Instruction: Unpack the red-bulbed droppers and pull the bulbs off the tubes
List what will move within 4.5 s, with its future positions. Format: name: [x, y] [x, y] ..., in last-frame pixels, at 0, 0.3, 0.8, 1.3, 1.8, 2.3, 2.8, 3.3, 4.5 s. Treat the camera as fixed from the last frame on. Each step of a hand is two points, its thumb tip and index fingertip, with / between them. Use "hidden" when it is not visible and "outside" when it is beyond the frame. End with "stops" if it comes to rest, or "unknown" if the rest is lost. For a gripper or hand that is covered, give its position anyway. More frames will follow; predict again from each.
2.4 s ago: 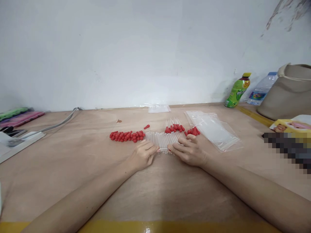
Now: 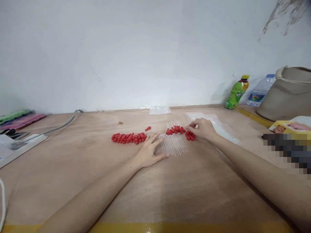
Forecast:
clear dropper tube: hidden hidden [182, 130] [162, 148] [162, 151] [146, 142] [155, 144] hidden hidden
red rubber bulb: hidden [180, 129] [190, 133] [171, 148] [169, 151] [196, 131] [200, 124] [197, 132] hidden
left hand: [167, 156]/[164, 138] [166, 155]/[161, 133] [150, 143]/[154, 132] [159, 150]/[162, 147] [158, 152]/[161, 151] [146, 142]/[151, 136] [153, 142]/[158, 138] [162, 155]/[161, 141] [158, 147]/[158, 133]
right hand: [187, 126]/[189, 129] [178, 128]/[182, 132] [182, 132]/[182, 133] [174, 150]/[172, 148] [169, 152]/[166, 152] [192, 132]/[192, 128] [201, 127]/[198, 124] [193, 131]/[196, 132] [178, 124]/[179, 128]

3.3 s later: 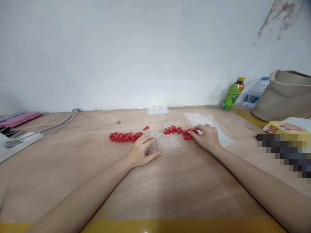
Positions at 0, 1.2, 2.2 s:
red-bulbed dropper: hidden [174, 123] [161, 149]
left hand: [159, 154]/[159, 140] [155, 146]/[155, 133] [159, 151]/[161, 149]
right hand: [190, 131]/[193, 132] [175, 124]/[177, 128] [164, 150]/[163, 148]

